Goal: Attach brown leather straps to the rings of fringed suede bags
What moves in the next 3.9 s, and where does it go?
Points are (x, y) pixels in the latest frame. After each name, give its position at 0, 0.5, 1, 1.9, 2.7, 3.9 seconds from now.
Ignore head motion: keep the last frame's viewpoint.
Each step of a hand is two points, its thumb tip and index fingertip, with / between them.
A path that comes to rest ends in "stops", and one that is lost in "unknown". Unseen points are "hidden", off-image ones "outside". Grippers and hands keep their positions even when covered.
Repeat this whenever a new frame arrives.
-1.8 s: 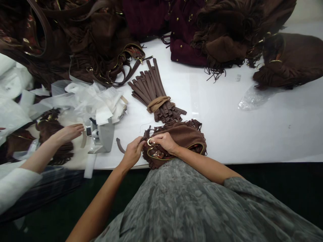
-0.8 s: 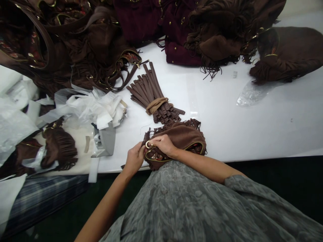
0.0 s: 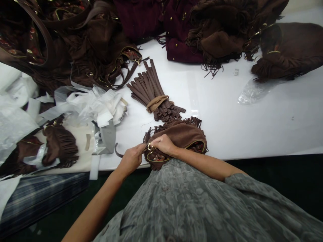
brown leather strap: (120, 155) (123, 157) (123, 157) (124, 163) (126, 170) (143, 177)
left hand: (141, 152)/(148, 151) (144, 152)/(151, 150) (145, 151)/(148, 154) (148, 152)/(152, 150) (151, 151)/(156, 156) (149, 151)/(151, 157)
right hand: (150, 145)/(149, 147) (152, 145)/(150, 147) (153, 145)/(152, 148) (151, 143)/(149, 141) (150, 145)/(145, 136) (151, 146)/(147, 133)

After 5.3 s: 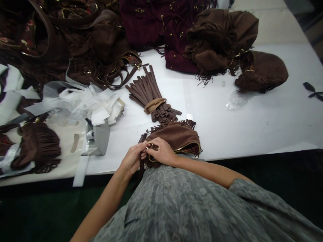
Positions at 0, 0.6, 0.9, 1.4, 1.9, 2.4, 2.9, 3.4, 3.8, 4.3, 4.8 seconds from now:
brown leather strap: (140, 173) (133, 168) (134, 173) (142, 174) (146, 163) (146, 164) (144, 165) (144, 163) (130, 186) (140, 158) (140, 158)
left hand: (149, 142)/(149, 147) (149, 146)/(144, 152) (145, 147)/(147, 153) (148, 158)/(150, 151) (145, 156)/(150, 161) (148, 157)/(147, 169) (147, 162)/(146, 169) (146, 160)/(143, 168) (146, 157)/(145, 164) (142, 156)/(142, 161) (142, 157)/(142, 160)
right hand: (147, 150)/(146, 147) (146, 152)/(149, 154) (148, 152)/(147, 153) (149, 153)/(148, 155) (150, 154)/(151, 157) (149, 157)/(151, 158) (149, 161)/(149, 159) (149, 161)/(147, 157) (149, 160)/(147, 157) (147, 162)/(146, 158) (147, 164)/(148, 155)

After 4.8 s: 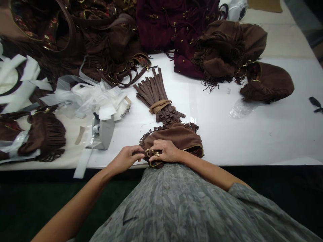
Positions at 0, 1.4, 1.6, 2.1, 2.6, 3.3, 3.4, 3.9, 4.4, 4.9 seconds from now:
brown fringed suede bag: (174, 142) (178, 138) (181, 139) (181, 141) (180, 141) (181, 144) (179, 144) (177, 145) (181, 135) (198, 143)
brown leather strap: (143, 155) (142, 161) (150, 165) (147, 167) (128, 167) (150, 145) (148, 144) (151, 128) (79, 133) (164, 120)
left hand: (145, 155)/(144, 158) (153, 132)/(151, 134) (159, 140)/(155, 139) (158, 144)/(151, 151) (154, 143)/(146, 145) (154, 148)/(148, 150) (149, 148)/(147, 150) (155, 132)/(151, 131) (153, 122)/(158, 120) (172, 122)/(171, 114)
right hand: (150, 162)/(150, 153) (160, 138)/(166, 122) (158, 138)/(162, 123) (159, 143)/(157, 136) (157, 147)/(154, 139) (164, 153)/(153, 134) (161, 154)/(150, 139) (169, 123)/(166, 124) (176, 116)/(175, 105) (202, 102)/(202, 82)

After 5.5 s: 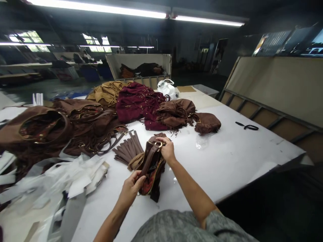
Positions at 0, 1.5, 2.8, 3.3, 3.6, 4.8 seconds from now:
brown fringed suede bag: (153, 167) (155, 175) (158, 178) (160, 182) (163, 188) (168, 191)
brown leather strap: (145, 168) (133, 183) (127, 198) (126, 206) (94, 196) (132, 185)
left hand: (147, 177)/(146, 176) (135, 178)/(136, 181) (128, 196)/(131, 195) (130, 204)/(130, 204) (97, 200)/(96, 200) unknown
right hand: (157, 144)/(155, 138) (154, 160)/(150, 158) (156, 204)/(148, 197) (152, 208)/(150, 207) (174, 182)/(169, 183) (165, 190)/(163, 187)

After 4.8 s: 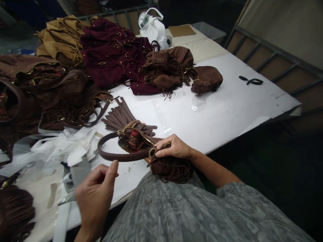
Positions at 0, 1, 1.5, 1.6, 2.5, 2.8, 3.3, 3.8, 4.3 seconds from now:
brown fringed suede bag: (159, 157) (161, 160) (150, 153) (149, 153) (157, 156) (157, 155) (158, 155) (159, 158) (159, 161)
brown leather strap: (116, 157) (120, 185) (117, 188) (116, 189) (105, 172) (108, 174) (104, 178) (102, 148) (136, 148)
right hand: (155, 157)/(155, 153) (151, 160)/(150, 159) (134, 166)/(123, 148) (132, 163)/(123, 149) (142, 155)/(143, 152) (142, 158)/(140, 148) (146, 154)/(143, 138) (145, 159)/(140, 154) (142, 162)/(144, 156)

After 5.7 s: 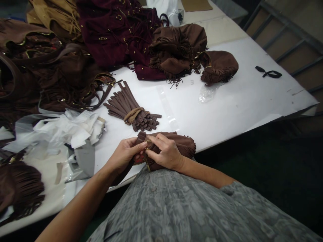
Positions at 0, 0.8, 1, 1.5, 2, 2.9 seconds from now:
brown fringed suede bag: (168, 151) (167, 151) (168, 151) (164, 152) (164, 152) (160, 152)
brown leather strap: (125, 172) (125, 175) (124, 177) (110, 173) (98, 153) (114, 177)
left hand: (149, 144)/(143, 150) (150, 148)/(146, 152) (151, 151)/(147, 152) (149, 144)/(150, 143) (143, 150)/(149, 148) (144, 141)/(141, 139)
right hand: (147, 149)/(147, 141) (148, 151)/(153, 151) (149, 153)/(152, 151) (154, 146)/(154, 146) (150, 147)/(151, 146) (146, 143)/(140, 132)

